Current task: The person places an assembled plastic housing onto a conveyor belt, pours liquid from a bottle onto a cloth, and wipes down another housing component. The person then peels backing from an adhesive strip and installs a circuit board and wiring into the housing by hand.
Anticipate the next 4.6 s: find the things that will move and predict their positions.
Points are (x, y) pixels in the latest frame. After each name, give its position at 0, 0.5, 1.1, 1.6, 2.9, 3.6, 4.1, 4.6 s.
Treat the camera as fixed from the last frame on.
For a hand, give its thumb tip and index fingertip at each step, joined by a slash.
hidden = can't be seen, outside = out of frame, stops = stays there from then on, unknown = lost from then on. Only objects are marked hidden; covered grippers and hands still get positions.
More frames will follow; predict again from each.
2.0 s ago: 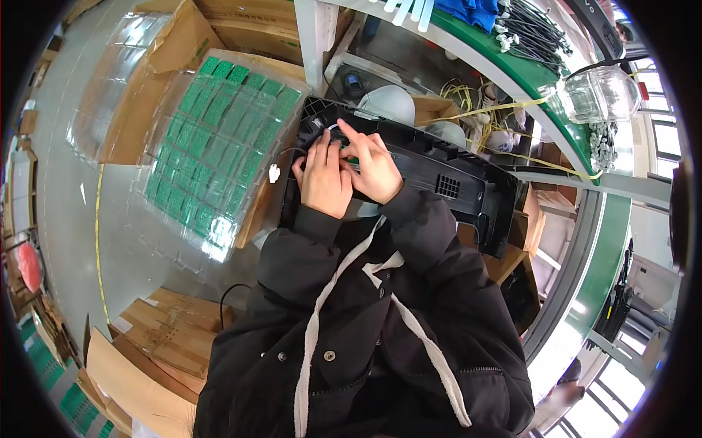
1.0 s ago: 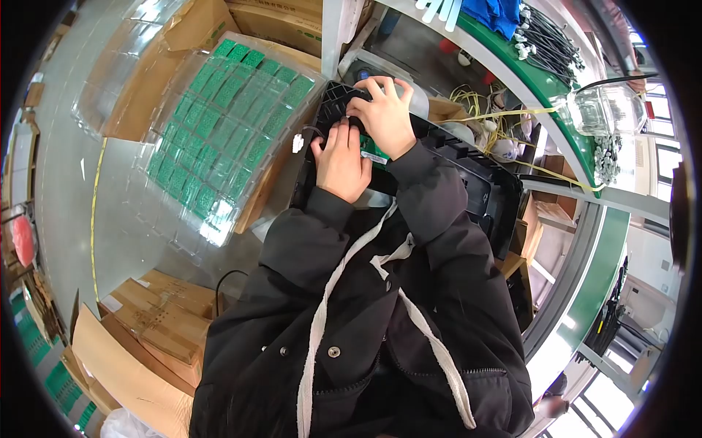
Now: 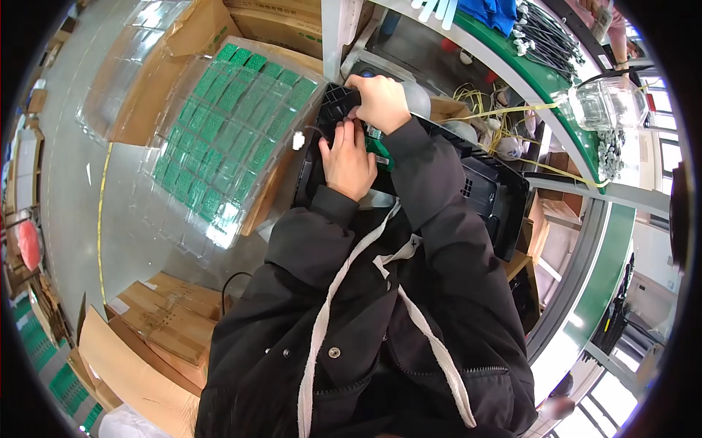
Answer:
black plastic housing with circuit board: (417, 175) (430, 165) (627, 246) (598, 308) (663, 283) stops
blue cloth: (488, 13) (488, 13) (488, 13) (488, 13) hidden (553, 228) (570, 217) (619, 200)
long black adhesive strip with yellow backing: (552, 105) (552, 105) (552, 105) (552, 105) (552, 105) (552, 105) (570, 99) (592, 165)
left hand: (367, 153)/(358, 123) (369, 153)/(361, 127) (499, 269)/(535, 265) (492, 69)/(502, 41) (586, 15)/outside (549, 254)/(574, 249) (576, 111)/(578, 100) (596, 179)/(613, 175)
right hand: (353, 111)/(351, 87) (454, 152)/(461, 131) (596, 290)/(589, 300) (592, 329)/(587, 333) (647, 267)/(647, 255) (572, 226)/(584, 210) (572, 225)/(577, 216) (614, 188)/(630, 191)

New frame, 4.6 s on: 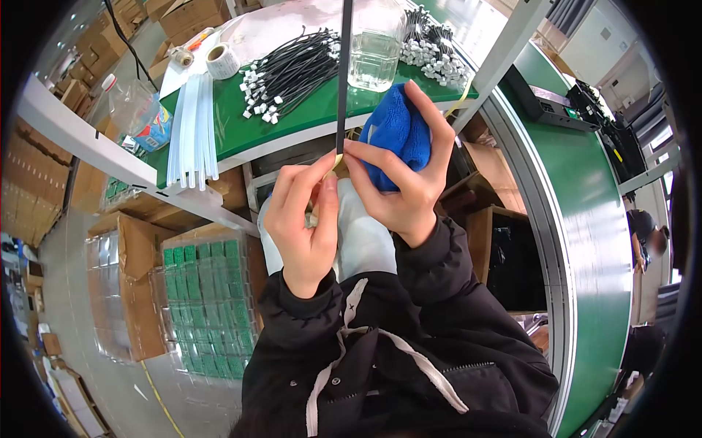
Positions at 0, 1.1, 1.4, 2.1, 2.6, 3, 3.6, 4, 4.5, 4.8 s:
blue cloth: (397, 137) (451, 147) (460, 147) (451, 122) (417, 148) (414, 166) (405, 203) (387, 199) (399, 215) (378, 221)
long black adhesive strip with yellow backing: (339, 158) (401, 107) (387, 89) (386, 94) (342, 69) stops
small black tape piece: hidden hidden hidden (418, 112) (426, 121) (422, 168) (384, 170) (365, 172) (345, 173) (338, 186)
left hand: (329, 178)/(333, 155) (412, 89)/(430, 113) (403, 93)/(420, 106) (407, 100)/(415, 107) (309, 100)/(295, 87) (400, 167)/(404, 167) (384, 221)/(346, 168) (383, 218)/(340, 165) (350, 215)/(340, 177) (329, 210)/(327, 191)
right hand: (357, 153)/(354, 141) (445, 146)/(450, 134) (469, 141)/(463, 126) (429, 123)/(433, 114) (428, 122)/(423, 113) (415, 161)/(411, 129) (422, 181)/(424, 145) (413, 175)/(388, 166) (400, 184)/(383, 184) (374, 195)/(363, 205)

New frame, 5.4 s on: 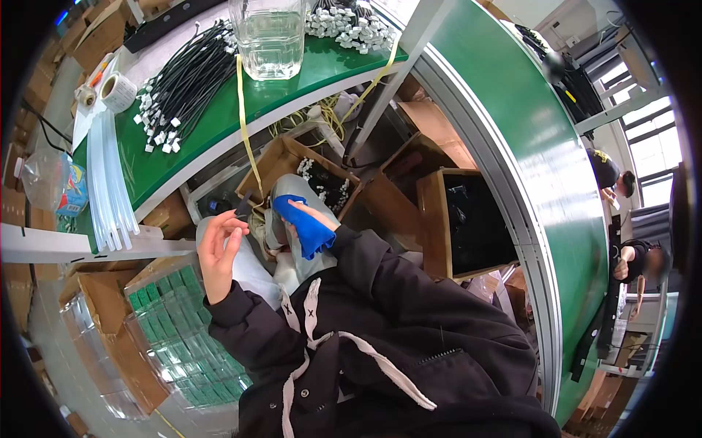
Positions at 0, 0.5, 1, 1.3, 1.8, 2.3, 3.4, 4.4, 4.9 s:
black plastic housing with circuit board: (595, 323) (595, 323) (595, 323) (606, 295) (626, 296) (639, 258) (262, 259) (270, 249) (266, 260)
blue cloth: (305, 226) (335, 225) (613, 351) (596, 344) (629, 312) (655, 307) (273, 305) (190, 360) (306, 256)
small black tape piece: (244, 205) hidden hidden hidden (231, 205) (217, 398) (163, 350) (172, 360) (169, 361)
left hand: (238, 233)/(233, 212) (227, 233)/(214, 205) (225, 230)/(214, 202) (225, 229)/(214, 200) (250, 261)/(226, 219) outside/(223, 333) (208, 338)/(176, 342) (193, 385)/(179, 353) (184, 386)/(172, 349)
right hand: (291, 200)/(283, 216) (333, 212)/(327, 186) (607, 345)/(607, 347) (593, 329)/(591, 344) (619, 313)/(621, 321) (655, 296)/(658, 304) (259, 292)/(251, 256) (205, 365)/(187, 358) (302, 255)/(293, 243)

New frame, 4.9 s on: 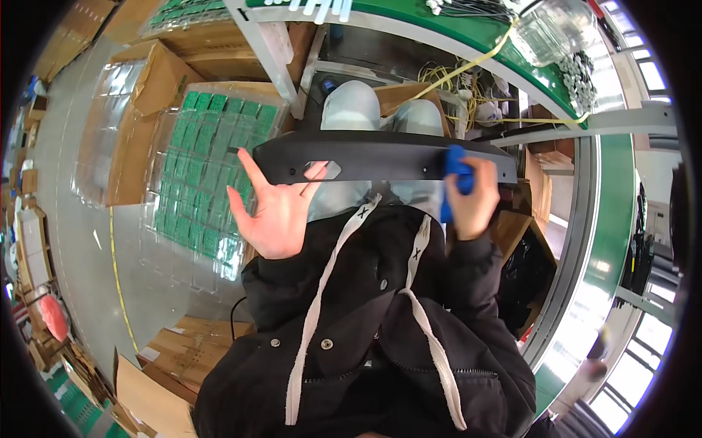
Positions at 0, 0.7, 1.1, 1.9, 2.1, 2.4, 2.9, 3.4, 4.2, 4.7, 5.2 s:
black plastic housing with circuit board: (378, 157) (383, 165) (405, 166) (383, 162) (380, 160) (364, 164) (389, 164) (392, 155) (378, 158) (377, 155) (375, 160)
blue cloth: (456, 178) (417, 166) (543, 197) (560, 78) stops
small black tape piece: (233, 150) hidden hidden hidden (277, 107) (272, 111) (311, 100) hidden hidden hidden hidden
left hand: (224, 189)/(246, 143) (212, 180)/(235, 141) (214, 161)/(240, 124) (218, 149)/(256, 110) (224, 148)/(272, 115) (225, 155)/(267, 123) (227, 152)/(250, 115) (253, 113)/(282, 86) (312, 165)/(296, 139) (318, 157)/(309, 133) (318, 157)/(309, 136)
right hand: (456, 175)/(465, 160) (428, 180)/(437, 160) (564, 188)/(570, 185) (578, 68)/(594, 64) (414, 87)/(415, 77) (288, 103)/(287, 101) (314, 137)/(321, 118) (443, 135)/(436, 100) (316, 146)/(297, 124) (319, 132)/(302, 111) (306, 115)/(307, 113)

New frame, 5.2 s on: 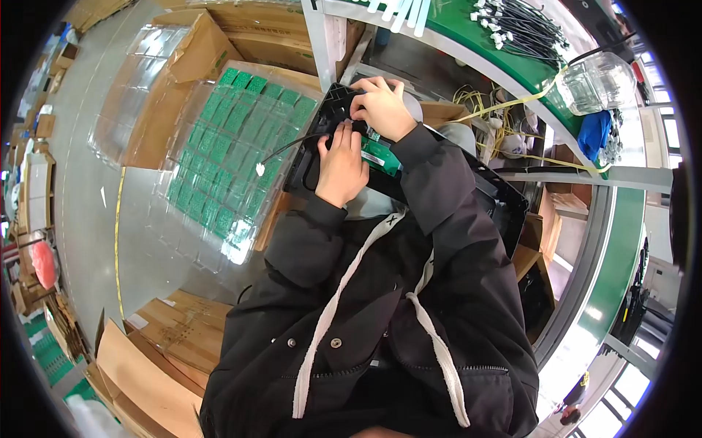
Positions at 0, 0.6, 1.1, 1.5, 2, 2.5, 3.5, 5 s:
black plastic housing with circuit board: (408, 173) (408, 173) (412, 173) (414, 173) (418, 172) (460, 197) (606, 305) (643, 253)
blue cloth: (595, 135) (595, 135) (595, 135) (595, 135) (595, 135) (595, 135) (595, 135) (528, 167)
left hand: (361, 160)/(357, 138) (364, 156)/(357, 124) (366, 153)/(356, 127) (364, 153)/(358, 126) (359, 152)/(356, 124) (395, 163)/(408, 131) (457, 193)/(484, 170) (554, 181)/(555, 155)
right hand: (357, 116)/(358, 115) (358, 115)/(356, 113) (354, 111)/(356, 102) (358, 115)/(357, 99) (420, 128)/(431, 109) (519, 216)/(527, 215) (598, 332)/(597, 335) (570, 187)/(593, 159)

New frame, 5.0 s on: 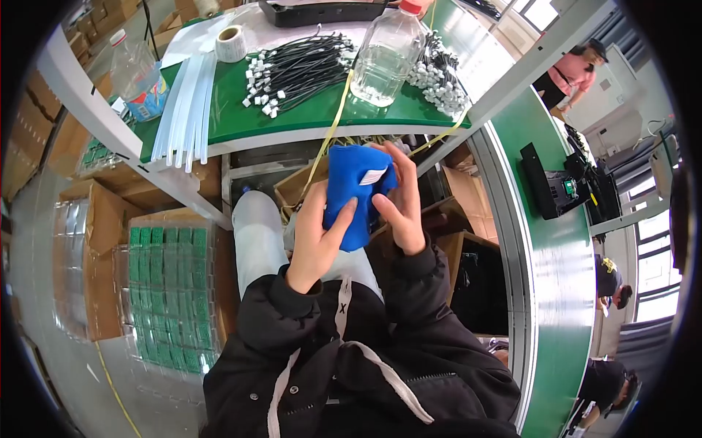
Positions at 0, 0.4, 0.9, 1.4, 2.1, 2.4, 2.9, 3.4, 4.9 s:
blue cloth: (356, 194) (359, 221) (337, 220) (333, 218) (329, 230) (329, 232) (335, 213) (342, 216) (348, 217)
left hand: (353, 204)/(345, 179) (345, 216)/(355, 206) (312, 196)/(324, 187) (305, 197)/(312, 186) (323, 210)/(340, 207) (311, 216)/(328, 219) (334, 220)/(329, 210) (348, 227)/(334, 214) (355, 229)/(338, 223)
right hand: (371, 197)/(386, 147) (388, 188)/(391, 183) (369, 206)/(347, 192) (353, 209)/(349, 189) (338, 206)/(341, 184) (335, 212)/(336, 194) (354, 200)/(355, 184) (355, 198)/(348, 191) (360, 197)/(351, 193)

